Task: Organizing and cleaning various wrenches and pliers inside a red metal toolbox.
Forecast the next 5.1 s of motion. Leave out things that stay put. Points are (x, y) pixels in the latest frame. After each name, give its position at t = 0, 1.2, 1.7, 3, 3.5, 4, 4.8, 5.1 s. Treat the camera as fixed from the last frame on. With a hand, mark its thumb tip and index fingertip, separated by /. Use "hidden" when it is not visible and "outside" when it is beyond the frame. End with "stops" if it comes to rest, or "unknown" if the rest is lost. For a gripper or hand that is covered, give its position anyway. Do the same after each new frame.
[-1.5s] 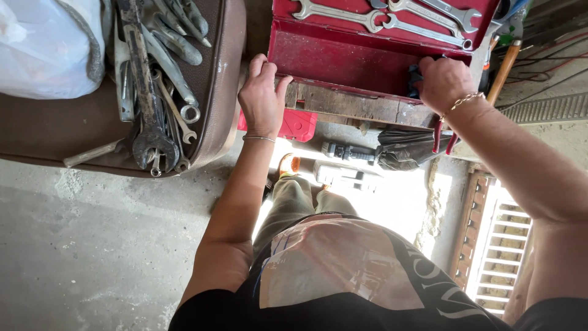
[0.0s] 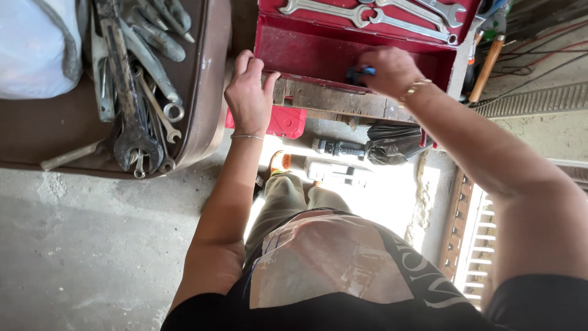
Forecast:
blue cleaning cloth: (359, 74) (308, 57) (316, 47) (418, 133) (415, 154) (393, 164) (351, 125) (349, 99)
large blackened open-ended wrench: (122, 78) (122, 78) (122, 78) (56, 45) (318, 42) (321, 34) (320, 40) (320, 46)
left hand: (279, 75)/(262, 68) (264, 77)/(247, 72) (260, 86)/(242, 81) (67, 62)/(31, 50) (296, 52)/(298, 38) (306, 38)/(314, 25) (296, 31)/(304, 25) (357, 120)/(352, 71)
right hand: (360, 79)/(363, 74) (308, 68)/(304, 54) (318, 75)/(300, 72) (415, 143)/(419, 138) (412, 157)/(414, 149) (404, 161)/(405, 151) (366, 119)/(368, 108) (353, 106)/(363, 97)

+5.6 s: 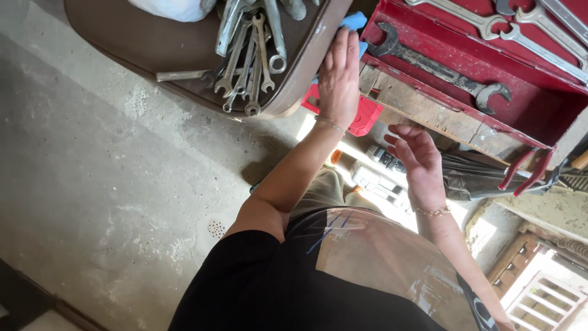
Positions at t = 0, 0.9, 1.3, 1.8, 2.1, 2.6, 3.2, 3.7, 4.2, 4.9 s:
blue cleaning cloth: (355, 28) (354, 56) stops
large silver combination wrench: (568, 20) (568, 20) (568, 20) (568, 20) (577, 22) (579, 8) (446, 47) (455, 45) (462, 43) (466, 40)
left hand: (350, 61)/(352, 30) (243, 94)/(233, 80) (370, 94)/(373, 75) (426, 92)/(434, 82) (405, 106)/(413, 94) (399, 109)/(406, 97) (399, 102)/(404, 90) (419, 43)/(423, 44) (415, 52)/(418, 54) (440, 50)/(436, 38)
right hand: (399, 141)/(397, 130) (351, 138)/(348, 129) (383, 136)/(382, 128) (585, 43)/outside (569, 44)/(587, 25) (572, 29)/(580, 15) (445, 63)/(453, 52) (462, 61)/(461, 54) (485, 66)/(486, 63) (489, 69)/(486, 64)

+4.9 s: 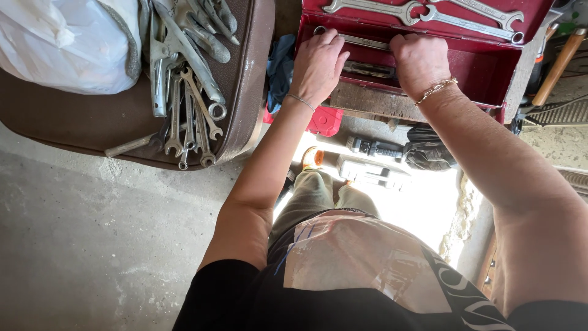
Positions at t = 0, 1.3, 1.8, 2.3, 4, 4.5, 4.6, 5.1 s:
large silver combination wrench: (367, 42) (378, 33) stops
silver open-ended wrench: (372, 7) (372, 7) (383, 13) (395, 19) (357, 53) stops
left hand: (350, 55)/(343, 44) (364, 18)/(372, 2) unknown
right hand: (405, 54)/(400, 50) (432, 81)/(434, 79) (430, 131)/(433, 124) (425, 139)/(427, 132) (400, 147)/(400, 142) (402, 150)/(401, 144) stops

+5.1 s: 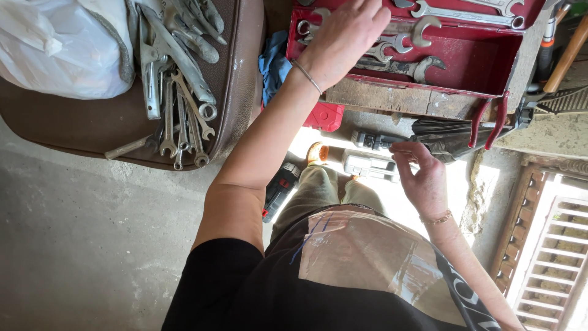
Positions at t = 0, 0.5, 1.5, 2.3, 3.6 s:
long silver open-ended wrench: (377, 28) (364, 39) (310, 79) stops
left hand: (373, 15)/(372, 12) (360, 37)/(363, 29) (347, 92)/(350, 92) (282, 231)/(275, 210) (291, 217)/(286, 194)
right hand: (396, 154)/(395, 148) (399, 154)/(397, 149) (375, 181)/(373, 170) (393, 112)/(391, 108) (461, 2)/outside

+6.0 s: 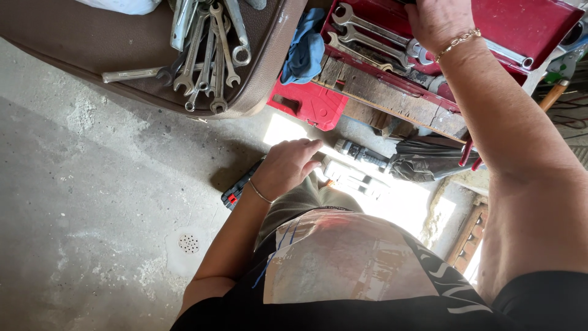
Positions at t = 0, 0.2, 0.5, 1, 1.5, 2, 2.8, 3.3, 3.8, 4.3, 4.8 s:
dark gray open-ended wrench: hidden (403, 0) outside (394, 7) (379, 47) (372, 54) (365, 56) stops
slim silver combination wrench: (498, 50) (498, 50) (498, 50) (498, 50) (498, 50) (498, 50) (498, 50) (466, 41) (440, 34) (418, 28) (386, 39)
left hand: (317, 166)/(320, 143) (316, 167)/(319, 144) (315, 168)/(317, 147) (313, 168)/(315, 147) (316, 168)/(318, 147) (329, 152)/(331, 135) (422, 54)/(428, 42) unknown

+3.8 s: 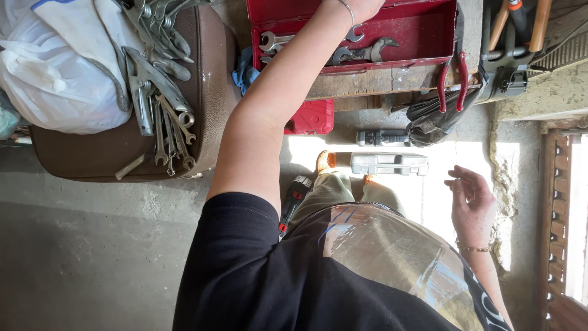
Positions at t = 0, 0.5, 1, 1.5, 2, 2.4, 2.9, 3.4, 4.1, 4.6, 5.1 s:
blue cleaning cloth: (244, 72) (244, 72) (244, 72) (244, 72) (244, 72) (244, 72) (244, 72) (249, 118) (291, 129) (392, 154) (393, 178)
slim silver combination wrench: (343, 27) (320, 34) (310, 52) (308, 55) (300, 61) (300, 61) (300, 61) (300, 61) (300, 61) hidden hidden
red-handled pliers: (456, 61) (456, 61) (456, 61) (453, 70) (465, 71) (382, 102) (201, 205) (226, 212) (273, 188) (294, 88) hidden
left hand: outside/(373, 5) (314, 39)/(320, 28) (304, 57)/(311, 49) (301, 58)/(305, 50) (383, 133)/(387, 122) (408, 136)/(417, 126) (232, 212)/(246, 216) (242, 212)/(256, 217) (286, 189)/(298, 200) (294, 103)/(270, 83) unknown
right hand: (456, 180)/(456, 170) (441, 177)/(441, 167) (435, 167)/(434, 157) (429, 105)/(469, 84) (447, 118)/(468, 106) (367, 157)/(390, 124) (263, 158)/(256, 140) (233, 120)/(226, 106) (274, 135)/(276, 122) (397, 145)/(391, 135) (397, 169)/(394, 162)

